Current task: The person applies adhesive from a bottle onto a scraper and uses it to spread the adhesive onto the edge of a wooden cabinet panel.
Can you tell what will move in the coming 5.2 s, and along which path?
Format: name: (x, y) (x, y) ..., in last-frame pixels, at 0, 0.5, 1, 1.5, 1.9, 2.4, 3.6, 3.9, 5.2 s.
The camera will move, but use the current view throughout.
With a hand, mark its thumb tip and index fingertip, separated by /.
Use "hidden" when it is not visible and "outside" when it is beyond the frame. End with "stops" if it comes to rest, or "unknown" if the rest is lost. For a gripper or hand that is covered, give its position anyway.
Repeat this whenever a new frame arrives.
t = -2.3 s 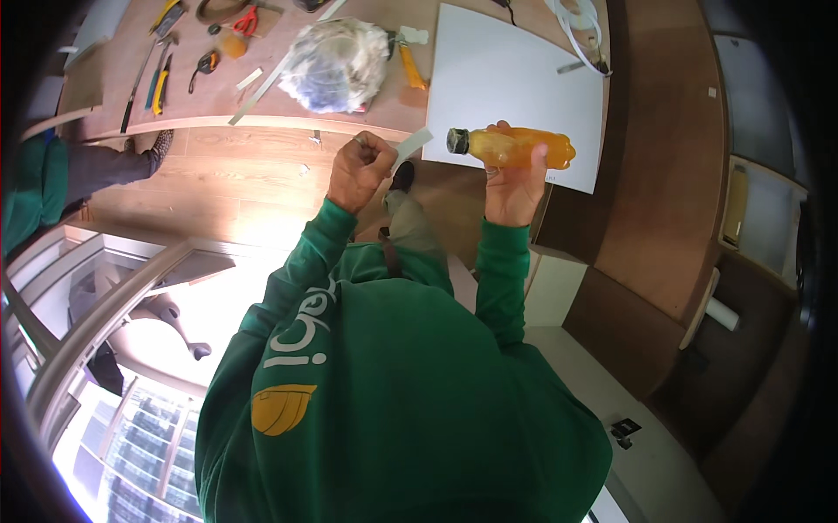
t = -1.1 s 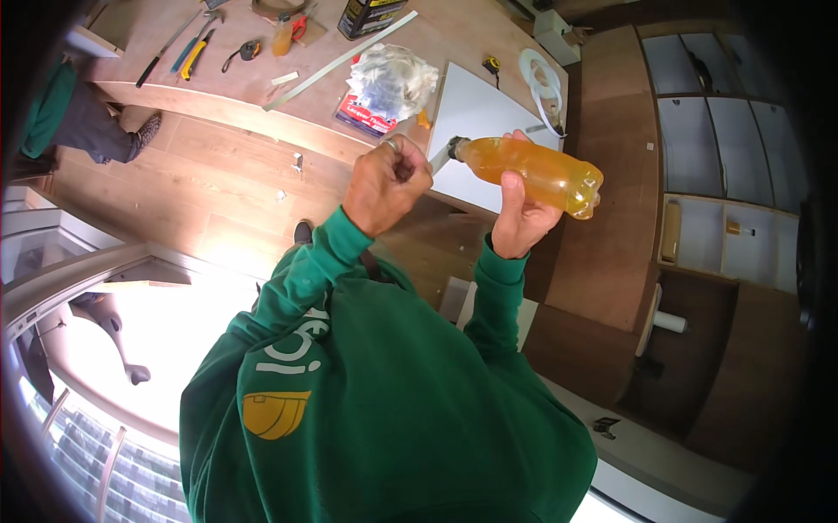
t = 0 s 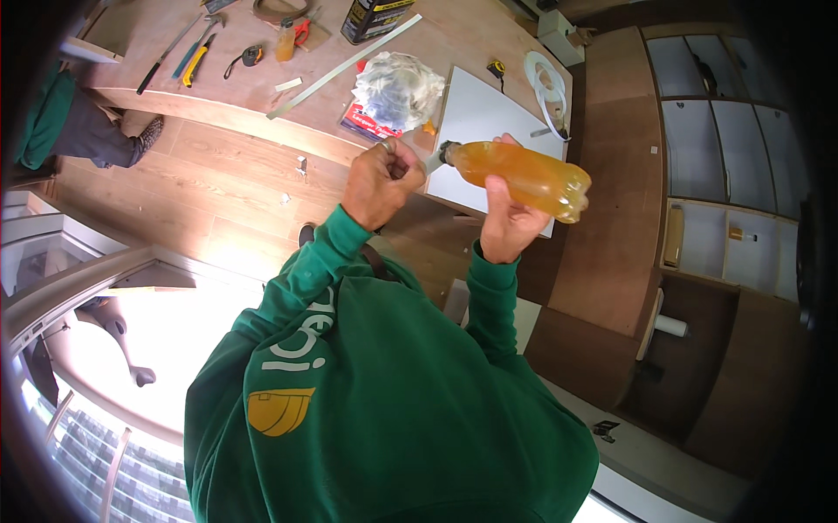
plastic bottle of amber adhesive: (517, 177) (513, 169) (520, 158) (520, 166) (504, 157) (514, 147) (498, 172) (491, 184) (507, 99)
short white scraper strip: (433, 161) (442, 145) (441, 151) (437, 134) (444, 131) (452, 128) (382, 146) (314, 114) (320, 69)
left hand: (421, 168)/(414, 168) (425, 158)/(420, 158) (427, 156)/(423, 155) (413, 143)/(410, 146) (416, 145)/(423, 147) (420, 142)/(431, 143) (353, 159)/(360, 160) (288, 135)/(294, 133) (307, 73)/(309, 76)
right hand: (496, 173)/(516, 151) (487, 169)/(511, 143) (482, 164)/(508, 139) (493, 169)/(522, 143) (480, 163)/(506, 136) (488, 154)/(503, 132) (520, 171)/(507, 161) (516, 185)/(497, 175) (529, 100)/(503, 93)

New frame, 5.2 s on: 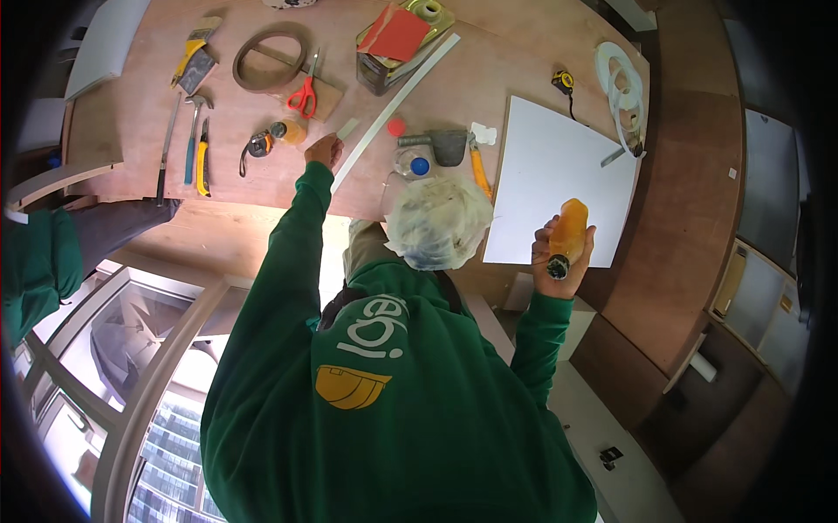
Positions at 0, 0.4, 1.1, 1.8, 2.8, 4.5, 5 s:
plastic bottle of amber adhesive: (567, 237) (514, 154) (461, 114) stops
left hand: (332, 133)/(335, 134) (325, 142)/(322, 136) (317, 159)/(315, 150) (351, 125)/(354, 111) (540, 366)/(559, 370) (522, 386)/(539, 385) (517, 382)/(535, 383)
right hand: (595, 228)/(564, 218) (529, 136)/(507, 145) (452, 115)/(471, 115) (611, 116)/(567, 95) (578, 414)/(591, 399) unknown

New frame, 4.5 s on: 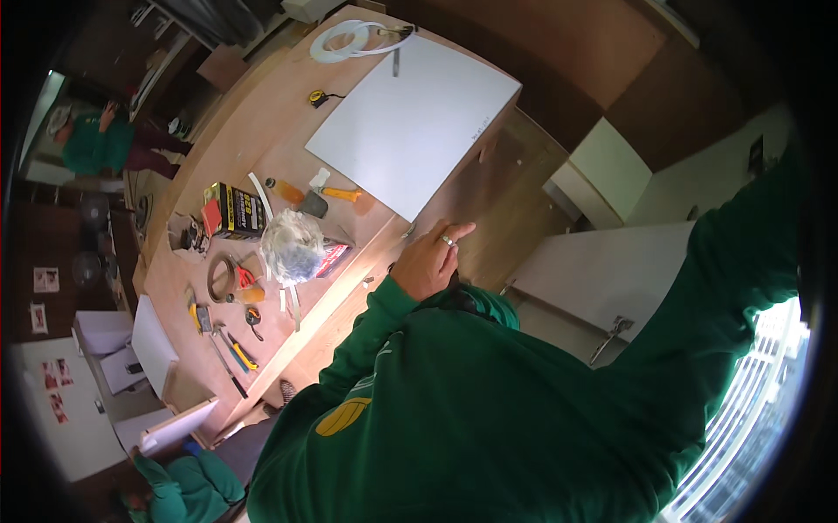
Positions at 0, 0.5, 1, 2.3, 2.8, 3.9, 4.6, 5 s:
left hand: (458, 248)/(472, 225) (452, 253)/(469, 229) (467, 252)/(487, 232) (426, 350)/(447, 355) (429, 401)/(444, 408) (454, 376)/(464, 369) (442, 397)/(452, 389) (431, 389)/(441, 382)

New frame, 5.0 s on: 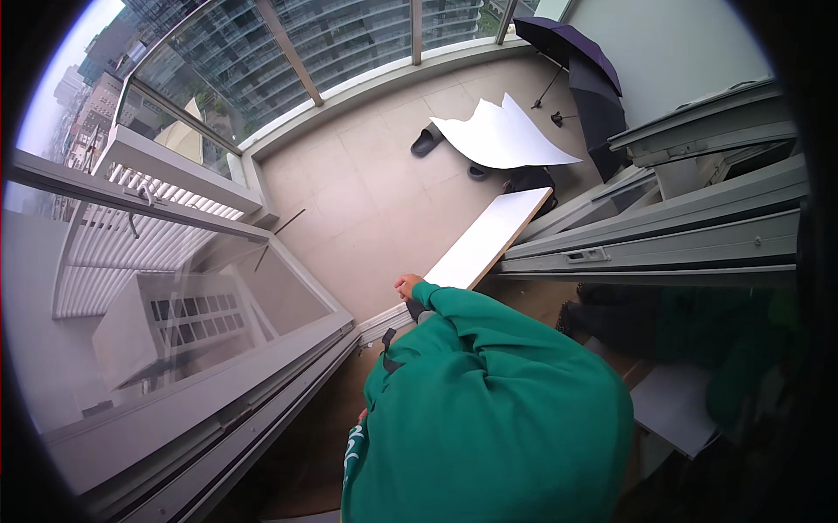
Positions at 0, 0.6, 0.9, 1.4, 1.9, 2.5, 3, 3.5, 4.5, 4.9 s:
torn white laminate sheet with brown back: (500, 137) (500, 137) (500, 137) (500, 137) (500, 137) (507, 120) (487, 75) (416, 61) (370, 150) (403, 168)
left hand: (367, 406)/(360, 401) (357, 399)/(352, 393) (358, 400)/(354, 394) (353, 377)/(351, 373) (330, 314)/(328, 315) (346, 283)/(345, 285) (341, 208)/(341, 208) (399, 78)/(403, 93) (373, 144)/(364, 138) (395, 161)/(386, 156)
right hand: (398, 289)/(396, 288) (407, 296)/(406, 293) (403, 295)/(402, 292) (475, 222)/(477, 220) (514, 179)/(520, 192) (532, 143)/(539, 151) (519, 89)/(526, 94) (467, 61)/(477, 68) (446, 182)/(463, 193) (395, 170)/(403, 162)

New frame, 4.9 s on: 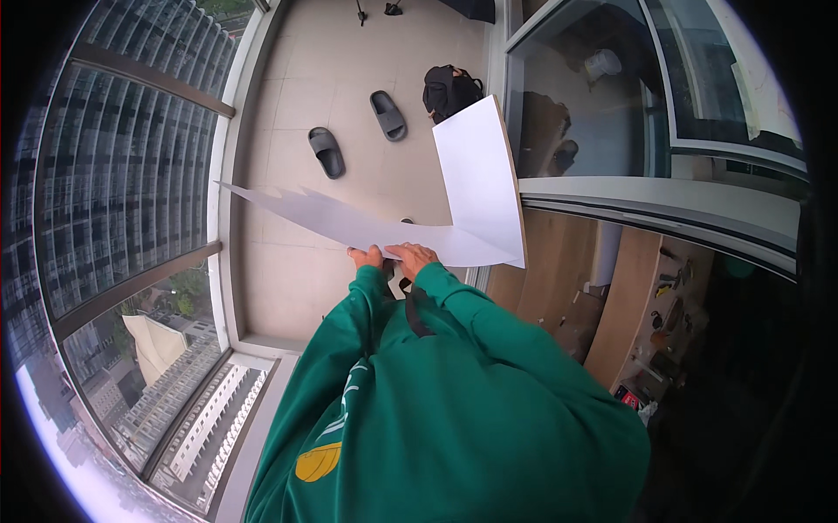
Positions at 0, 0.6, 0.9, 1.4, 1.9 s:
torn white laminate sheet with brown back: (373, 230) (418, 172) (447, 183) (456, 178) (476, 171)
left hand: (374, 247)/(353, 245) (409, 231)/(393, 219) (341, 268)/(327, 259) (334, 291)/(323, 283) (336, 288)/(324, 282)
right hand: (399, 266)/(391, 248) (459, 232)/(462, 220) (473, 228)/(479, 216) (482, 220)/(490, 213) (513, 207)/(521, 199)

